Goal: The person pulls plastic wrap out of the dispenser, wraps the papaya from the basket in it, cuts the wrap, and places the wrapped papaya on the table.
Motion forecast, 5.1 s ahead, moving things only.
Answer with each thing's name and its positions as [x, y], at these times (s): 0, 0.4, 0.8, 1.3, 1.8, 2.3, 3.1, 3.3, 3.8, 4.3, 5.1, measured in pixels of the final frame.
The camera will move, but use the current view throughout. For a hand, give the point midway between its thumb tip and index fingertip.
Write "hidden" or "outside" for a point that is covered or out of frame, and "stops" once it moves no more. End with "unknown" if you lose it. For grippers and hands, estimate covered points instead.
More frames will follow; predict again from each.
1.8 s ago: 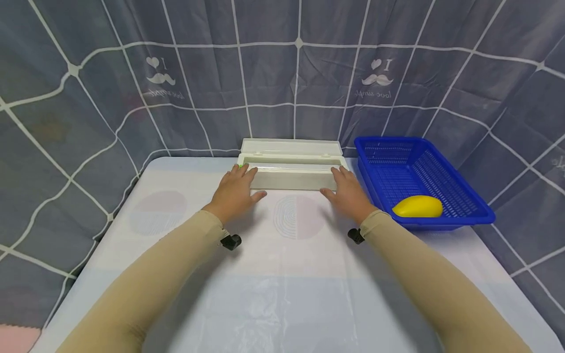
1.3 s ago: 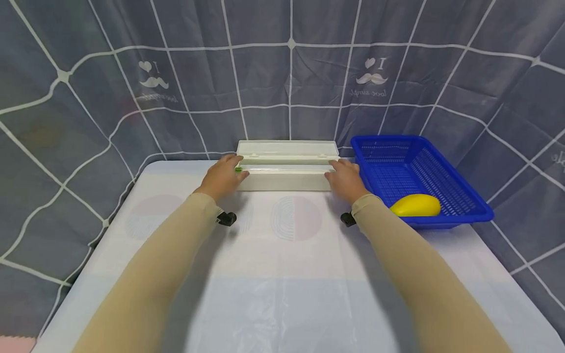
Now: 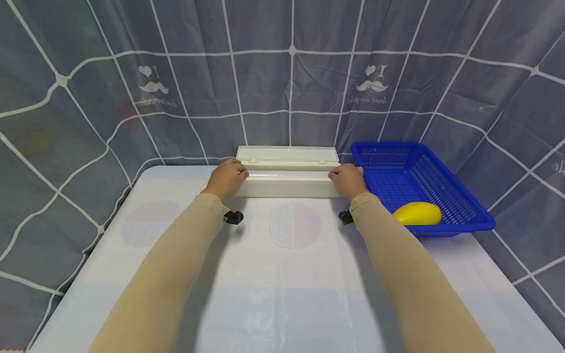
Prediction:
clear plastic wrap: [289, 176] [289, 176] [289, 175] [289, 173] [289, 172] [290, 172] [289, 172] [289, 170] [289, 165] [291, 161] [293, 152]
left hand: [244, 173] [244, 172] [244, 169] [245, 165] [244, 168] [241, 169] [239, 164] [239, 161] [237, 152] [234, 145] [231, 129]
right hand: [328, 174] [328, 174] [330, 170] [331, 166] [330, 167] [331, 170] [333, 165] [334, 163] [339, 156] [343, 150] [356, 135]

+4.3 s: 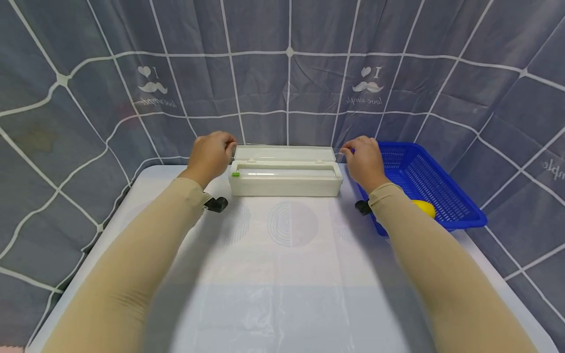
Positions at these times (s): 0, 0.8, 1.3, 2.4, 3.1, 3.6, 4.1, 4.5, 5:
clear plastic wrap: [288, 160] [290, 151] [291, 143] [291, 135] [292, 180] [290, 224] [288, 233] stops
left hand: [232, 144] [229, 129] [227, 118] [216, 104] [216, 185] [227, 242] [240, 256] [241, 246] [247, 251]
right hand: [340, 149] [351, 135] [360, 124] [374, 113] [375, 177] [351, 233] [336, 246] [335, 249] [340, 248]

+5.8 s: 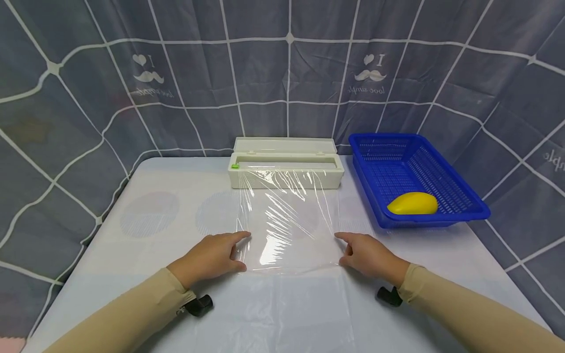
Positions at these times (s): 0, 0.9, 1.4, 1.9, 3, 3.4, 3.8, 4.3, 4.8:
right hand: [336, 250] [335, 250] [336, 251] [336, 252] [349, 234] [389, 187] [406, 187] [418, 193] [418, 203]

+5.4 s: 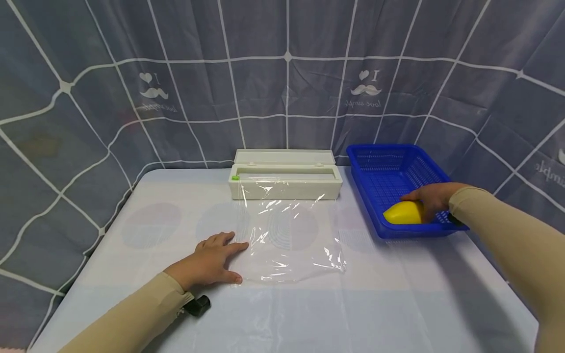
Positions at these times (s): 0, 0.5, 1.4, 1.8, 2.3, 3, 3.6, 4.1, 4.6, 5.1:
yellow papaya: [406, 213] [404, 213] [395, 186] [371, 178] [341, 187] [295, 213] [282, 227] [281, 233] stops
right hand: [412, 213] [407, 213] [401, 187] [375, 180] [343, 189] [300, 215] [286, 228] [285, 233] stops

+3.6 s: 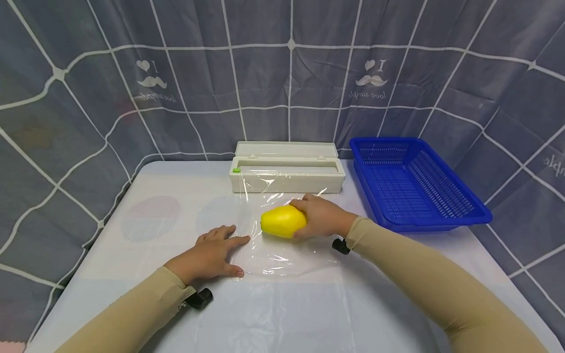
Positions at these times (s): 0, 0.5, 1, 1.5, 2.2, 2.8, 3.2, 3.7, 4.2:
right hand: [288, 223] [287, 228] [287, 232] [288, 231] [288, 231] [290, 230] [291, 230] [293, 230] [309, 229]

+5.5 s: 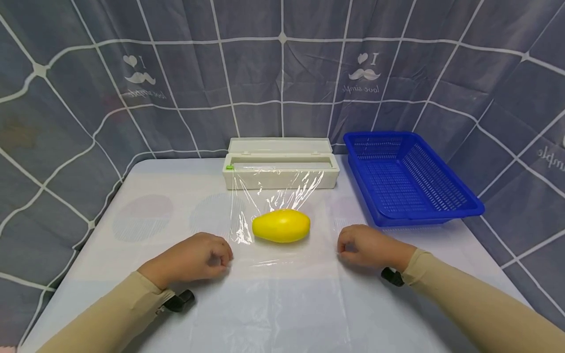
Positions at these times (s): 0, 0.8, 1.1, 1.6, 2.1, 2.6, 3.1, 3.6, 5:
yellow papaya: [282, 226] [281, 222] [281, 218] [280, 211] [281, 211] [281, 210] [281, 210] [281, 209] [280, 205]
clear plastic wrap: [281, 246] [281, 204] [281, 202] [280, 199] [280, 198] stops
left hand: [221, 269] [218, 238] [219, 221] [223, 211] [226, 215] [229, 215] [240, 205] [251, 215] [255, 207]
right hand: [340, 257] [335, 226] [333, 213] [329, 205] [330, 207] [330, 209] [329, 208] [309, 208] [290, 207]

